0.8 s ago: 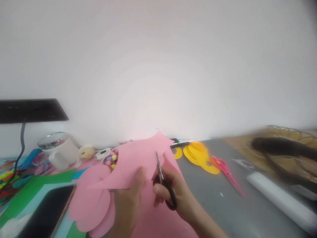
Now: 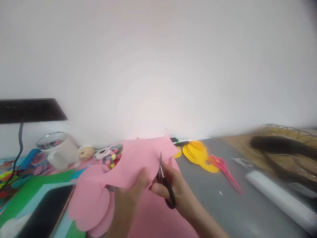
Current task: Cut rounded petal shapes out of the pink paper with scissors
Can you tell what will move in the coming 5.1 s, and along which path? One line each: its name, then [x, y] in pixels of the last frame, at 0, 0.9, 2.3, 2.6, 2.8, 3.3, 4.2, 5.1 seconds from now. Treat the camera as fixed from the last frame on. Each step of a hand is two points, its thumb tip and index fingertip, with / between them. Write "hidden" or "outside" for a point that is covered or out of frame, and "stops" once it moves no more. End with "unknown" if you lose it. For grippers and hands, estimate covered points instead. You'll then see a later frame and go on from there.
pink paper piece with traced petal outline: [141, 163] [138, 162] hidden hidden [135, 166] [138, 165] [136, 165] [135, 164]
right hand: [148, 190]/[155, 181] [148, 188]/[155, 185] [149, 189]/[151, 183] [146, 187]/[151, 183] [141, 190]/[149, 183] [144, 194]/[158, 190] [144, 194]/[159, 191] [144, 191]/[155, 191]

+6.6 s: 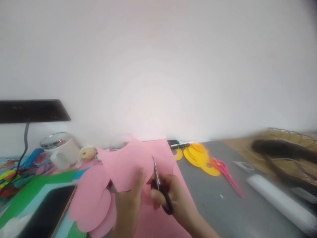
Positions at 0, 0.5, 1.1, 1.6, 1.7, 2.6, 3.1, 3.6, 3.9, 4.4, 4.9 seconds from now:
left hand: [144, 168]/[138, 170] [140, 166]/[131, 162] [143, 166]/[137, 165] [144, 167]/[135, 163] [143, 167]/[134, 163] [142, 166]/[133, 163] [143, 165]/[136, 166] [142, 166]/[135, 166] [143, 167]/[132, 161] [146, 168]/[129, 156] [148, 168]/[138, 163]
right hand: [146, 195]/[150, 188] [147, 198]/[154, 191] [148, 198]/[157, 189] [148, 196]/[156, 189] [149, 195]/[156, 189] [148, 195]/[154, 191] [147, 193]/[152, 190] [147, 192]/[151, 188] [148, 193]/[150, 188] [147, 197]/[157, 188] [147, 201]/[157, 188]

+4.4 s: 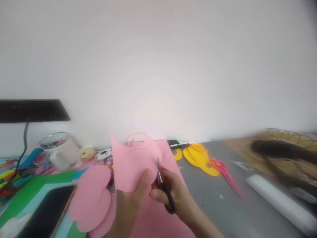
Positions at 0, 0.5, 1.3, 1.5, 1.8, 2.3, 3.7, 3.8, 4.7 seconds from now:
left hand: [146, 168]/[129, 156] [149, 168]/[138, 163] [147, 167]/[134, 159] [147, 167]/[132, 157] [147, 167]/[136, 160] [146, 167]/[137, 164] [149, 167]/[140, 162] stops

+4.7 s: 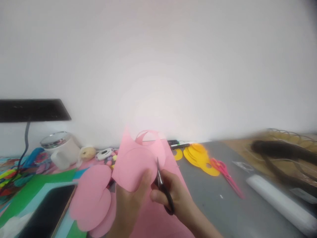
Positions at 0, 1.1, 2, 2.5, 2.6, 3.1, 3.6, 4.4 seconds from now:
left hand: [149, 168]/[141, 164] [147, 167]/[139, 167] [145, 167]/[142, 176] [148, 169]/[143, 175] [148, 169]/[143, 175] [149, 170]/[144, 174] [148, 170]/[144, 177] [145, 169]/[142, 179]
right hand: [146, 195]/[159, 188] [146, 195]/[155, 190] [149, 196]/[153, 188] [148, 194]/[162, 191] [147, 194]/[162, 190] [146, 194]/[160, 191] [152, 194]/[158, 193] [151, 194]/[151, 187]

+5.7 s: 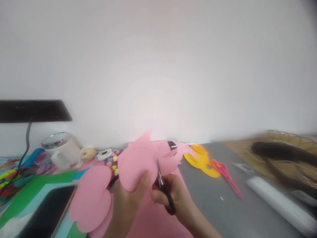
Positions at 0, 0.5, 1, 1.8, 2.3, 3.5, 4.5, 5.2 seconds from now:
left hand: [148, 169]/[144, 174] [148, 169]/[142, 174] [147, 168]/[142, 172] [144, 167]/[140, 183] [147, 171]/[141, 184] [147, 171]/[142, 169] [146, 170]/[141, 172] [145, 170]/[138, 186]
right hand: [147, 196]/[160, 200] [150, 197]/[159, 198] [152, 196]/[159, 199] [148, 195]/[149, 192] [146, 197]/[155, 192] [150, 195]/[156, 190] [146, 193]/[157, 194] [148, 192]/[155, 194]

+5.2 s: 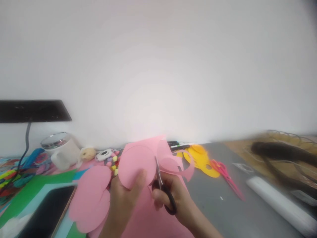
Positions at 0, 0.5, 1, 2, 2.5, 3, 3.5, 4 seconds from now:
left hand: [145, 170]/[138, 186] [145, 170]/[142, 177] [146, 170]/[143, 173] [143, 169]/[143, 171] [142, 169]/[142, 175] [149, 169]/[147, 186] [152, 171]/[149, 180] [151, 171]/[147, 183]
right hand: [147, 192]/[155, 194] [145, 194]/[156, 193] [148, 191]/[158, 190] [147, 193]/[156, 193] [148, 192]/[154, 194] [147, 192]/[154, 195] [145, 193]/[163, 189] [146, 192]/[159, 190]

